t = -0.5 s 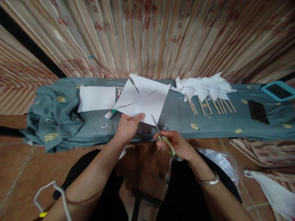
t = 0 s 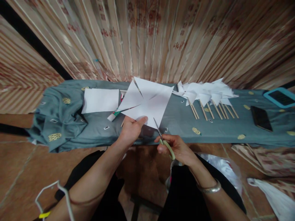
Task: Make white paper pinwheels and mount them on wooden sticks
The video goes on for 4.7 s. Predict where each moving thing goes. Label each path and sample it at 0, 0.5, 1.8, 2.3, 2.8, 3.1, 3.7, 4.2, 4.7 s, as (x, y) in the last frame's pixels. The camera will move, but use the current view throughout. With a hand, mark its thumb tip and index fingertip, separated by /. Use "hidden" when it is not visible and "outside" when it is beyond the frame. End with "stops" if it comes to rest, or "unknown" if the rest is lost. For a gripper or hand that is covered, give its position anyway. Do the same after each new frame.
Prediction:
white paper square with diagonal slits: (146, 102) (149, 101) (153, 103) (157, 107) (158, 108) (158, 108) (158, 110) stops
left hand: (149, 116)/(146, 109) (150, 116)/(148, 112) (153, 117)/(152, 114) (157, 122)/(155, 119) (158, 123)/(156, 119) (158, 123)/(156, 119) (160, 125)/(157, 120) stops
right hand: (154, 149)/(157, 145) (154, 149)/(157, 144) (156, 145)/(157, 143) (156, 143)/(159, 143) stops

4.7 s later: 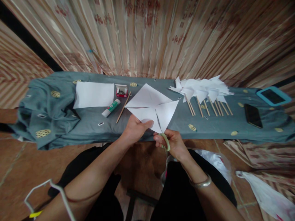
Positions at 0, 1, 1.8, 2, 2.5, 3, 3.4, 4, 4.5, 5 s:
white paper square with diagonal slits: (153, 107) (146, 109) (149, 114) (147, 114) (147, 113) (146, 114) stops
green-handled scissors: (163, 133) (178, 118) (178, 112) stops
left hand: (155, 122)/(151, 117) (148, 121)/(144, 114) (141, 128)/(150, 118) (147, 131)/(154, 123) (149, 132)/(153, 124) (149, 127)/(153, 118) stops
right hand: (152, 138)/(155, 139) (176, 122)/(184, 116) (165, 122)/(160, 118) (158, 130)/(151, 126) (157, 134)/(151, 133) (158, 116)/(153, 114) (148, 109)/(143, 110) (147, 110)/(143, 112) (146, 107)/(141, 108) (144, 103)/(140, 104)

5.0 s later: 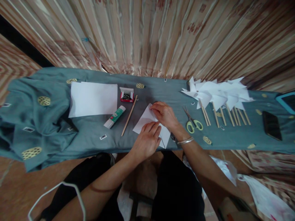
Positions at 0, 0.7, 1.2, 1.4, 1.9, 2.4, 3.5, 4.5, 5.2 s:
left hand: (160, 138)/(162, 128) (159, 136)/(162, 125) (144, 126)/(146, 120) (145, 127)/(147, 121) (145, 125)/(147, 121) (140, 126)/(146, 123) (141, 141)/(142, 131) (145, 127)/(144, 119) (138, 128)/(143, 119)
right hand: (154, 109)/(148, 110) (159, 103)/(155, 99) (178, 117)/(176, 113) (172, 117)/(175, 113) (171, 118)/(172, 114) (178, 119)/(172, 114) (155, 130)/(151, 120) stops

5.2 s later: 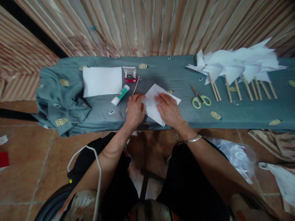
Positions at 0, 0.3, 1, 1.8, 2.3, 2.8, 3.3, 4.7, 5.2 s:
green and white glue stick: (122, 93) (122, 93) (122, 93) (122, 93) (121, 95) (147, 100) (175, 89) (169, 93) (167, 95)
white glue stick cap: (115, 101) (115, 101) (115, 101) (115, 101) (115, 100) (138, 107) (120, 99) (123, 104) (123, 104)
left hand: (141, 105)/(145, 97) (137, 106)/(144, 97) (134, 109)/(143, 98) (155, 111)/(158, 102) (120, 101)/(118, 95) (142, 107)/(144, 99) (130, 100)/(127, 92) (161, 117)/(163, 107) (160, 117)/(163, 107)
right hand: (157, 105)/(154, 98) (157, 106)/(154, 97) (157, 105)/(154, 98) (161, 97)/(160, 90) (161, 96)/(160, 88) (147, 102)/(146, 96) (178, 81)/(177, 85) (163, 95)/(168, 94) (159, 99)/(164, 96)

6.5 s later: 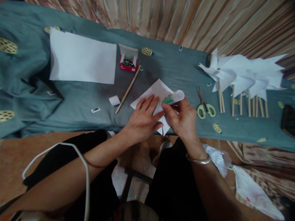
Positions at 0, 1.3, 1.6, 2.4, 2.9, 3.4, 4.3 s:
green and white glue stick: (172, 99) (169, 99) (169, 100) (171, 102) (171, 101) (176, 97) (193, 94)
left hand: (160, 124)/(164, 113) (160, 125)/(162, 114) (160, 125)/(162, 114) (161, 126)/(163, 114) (160, 125)/(164, 114) (160, 125)/(165, 114) (129, 106)/(124, 87)
right hand: (163, 104)/(167, 101) (160, 104)/(165, 102) (160, 106)/(165, 102) (163, 109)/(164, 102) (163, 109)/(165, 102) (167, 102)/(170, 99) (194, 92)/(186, 96)

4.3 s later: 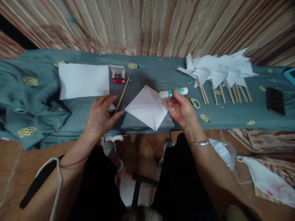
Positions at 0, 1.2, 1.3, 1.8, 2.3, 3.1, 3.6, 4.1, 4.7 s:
green and white glue stick: (174, 93) (135, 105) (134, 106) (133, 110) (122, 105) (109, 98) stops
white glue stick cap: (112, 107) (114, 109) (114, 110) (118, 114) (109, 110) (98, 105) stops
left hand: (123, 110)/(117, 96) (123, 115)/(120, 105) (123, 115)/(120, 105) (125, 119)/(125, 110) unknown
right hand: (172, 90)/(168, 95) (134, 105)/(137, 104) (133, 106)/(136, 104) (129, 112)/(133, 109) (162, 109)/(157, 102) (160, 122)/(156, 121) (158, 113)/(153, 112) (156, 112)/(155, 106) (154, 111)/(155, 107)

